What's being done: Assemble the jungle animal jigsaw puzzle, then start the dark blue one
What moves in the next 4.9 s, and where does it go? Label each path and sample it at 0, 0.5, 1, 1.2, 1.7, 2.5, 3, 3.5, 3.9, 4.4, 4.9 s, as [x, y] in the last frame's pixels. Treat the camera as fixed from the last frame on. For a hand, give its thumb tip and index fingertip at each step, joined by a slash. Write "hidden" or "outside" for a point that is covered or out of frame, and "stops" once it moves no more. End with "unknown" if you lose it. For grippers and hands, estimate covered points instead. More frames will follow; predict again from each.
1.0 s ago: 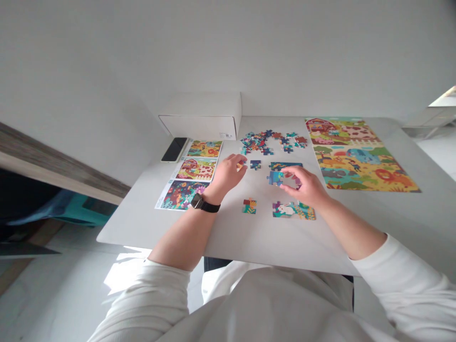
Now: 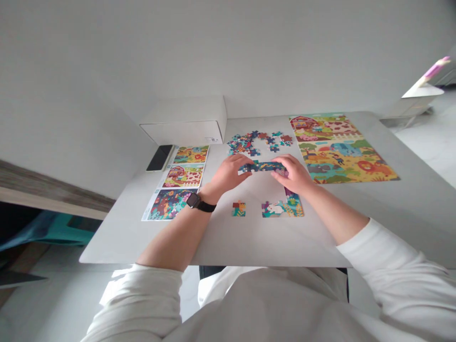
left hand: [252, 173]/[255, 166] [250, 172]/[254, 167] [249, 171]/[255, 167] [250, 171]/[255, 168] [243, 170]/[245, 162] [242, 172]/[244, 166] [244, 172]/[246, 168] [245, 172]/[245, 169] [243, 173]/[244, 163] stops
right hand: [272, 174]/[269, 163] [273, 174]/[270, 170] stops

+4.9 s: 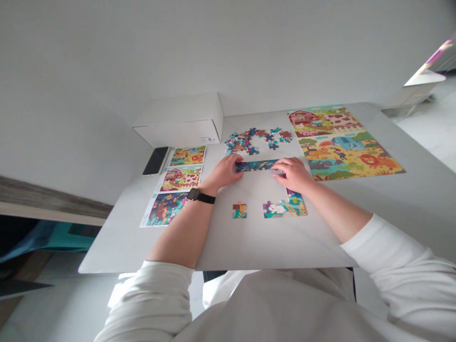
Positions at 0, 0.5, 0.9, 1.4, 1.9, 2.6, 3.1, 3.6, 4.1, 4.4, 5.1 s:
left hand: [239, 173]/[242, 162] [240, 173]/[244, 163] [240, 173]/[244, 163] [238, 173]/[242, 163] [238, 174]/[244, 162] [215, 162]/[218, 152] [237, 183]/[241, 179] [244, 190]/[246, 179] [247, 193]/[249, 180] [247, 193]/[249, 180] [238, 187]/[238, 175]

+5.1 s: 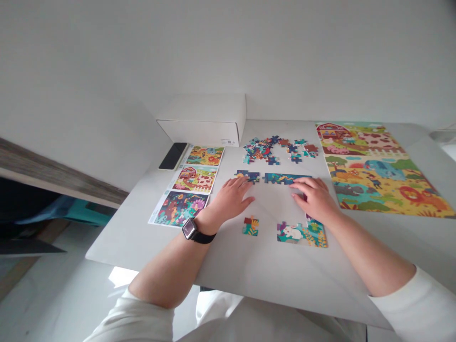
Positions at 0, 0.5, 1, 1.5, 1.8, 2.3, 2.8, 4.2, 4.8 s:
blue puzzle piece with orange figure: [242, 174] [240, 176] [239, 176] [239, 176] [239, 176] [241, 176] [244, 171] [255, 175] [256, 179]
left hand: [252, 198]/[254, 185] [238, 189]/[242, 182] [228, 183]/[227, 173] [232, 185]/[231, 174] [238, 183]/[238, 170] [242, 183]/[250, 166] [243, 177]/[249, 160] [256, 181]/[260, 175] [257, 182]/[261, 182]

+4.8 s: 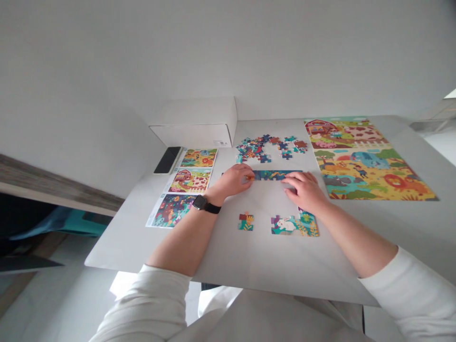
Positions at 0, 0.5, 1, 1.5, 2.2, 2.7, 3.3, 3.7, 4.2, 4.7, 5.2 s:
dark blue and purple edge puzzle piece: hidden hidden [227, 176] [231, 174] [239, 176] stops
left hand: [251, 180]/[254, 179] [251, 178]/[254, 176] [227, 180]/[229, 173] [233, 180]/[235, 175] [240, 180]/[245, 179] [241, 180]/[245, 179] [241, 176]/[243, 177] [245, 177]/[246, 180] [247, 176]/[249, 178] stops
right hand: [286, 188]/[281, 183] [286, 188]/[280, 183] [286, 188]/[281, 183] [286, 188]/[280, 183] [286, 188]/[280, 183] [286, 188]/[280, 183] [286, 186]/[278, 185] [294, 173]/[289, 171] [304, 151]/[301, 145] [298, 150]/[301, 143] [304, 141]/[303, 143]

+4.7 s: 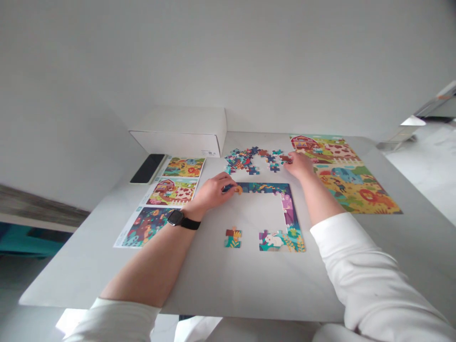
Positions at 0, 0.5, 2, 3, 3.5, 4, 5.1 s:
reddish brown puzzle piece: [286, 160] [287, 155] [285, 162] [270, 168] stops
right hand: [285, 164]/[287, 157] [291, 155]/[289, 157] [287, 164]/[284, 160] [294, 163]/[286, 159] [296, 167]/[289, 162] [291, 164]/[286, 162] [263, 159]/[255, 150]

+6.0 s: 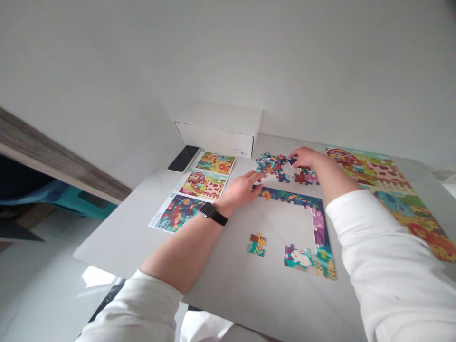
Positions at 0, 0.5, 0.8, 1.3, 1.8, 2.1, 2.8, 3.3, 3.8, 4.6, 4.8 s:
navy corner puzzle piece: [294, 158] [298, 154] [312, 168] [299, 224] [289, 223] [286, 218] [283, 224] [293, 220] [288, 224] [245, 187] [246, 186]
left hand: [260, 186]/[266, 178] [260, 186]/[266, 178] [263, 186]/[269, 180] [287, 215]/[283, 213] [285, 224]/[277, 222] [284, 221]/[275, 220] [283, 221]/[277, 220] [287, 238]/[291, 213] [286, 234]/[295, 219] [246, 190]/[249, 186] [244, 190]/[248, 186]
right hand: [294, 166]/[289, 159] [300, 154]/[298, 148] [313, 167]/[316, 157] [304, 225]/[304, 209] [306, 218]/[301, 209] [298, 222]/[295, 212] [290, 229]/[290, 224] [294, 224]/[294, 220] [289, 227]/[292, 224] [332, 211]/[320, 209] [341, 208]/[330, 207]

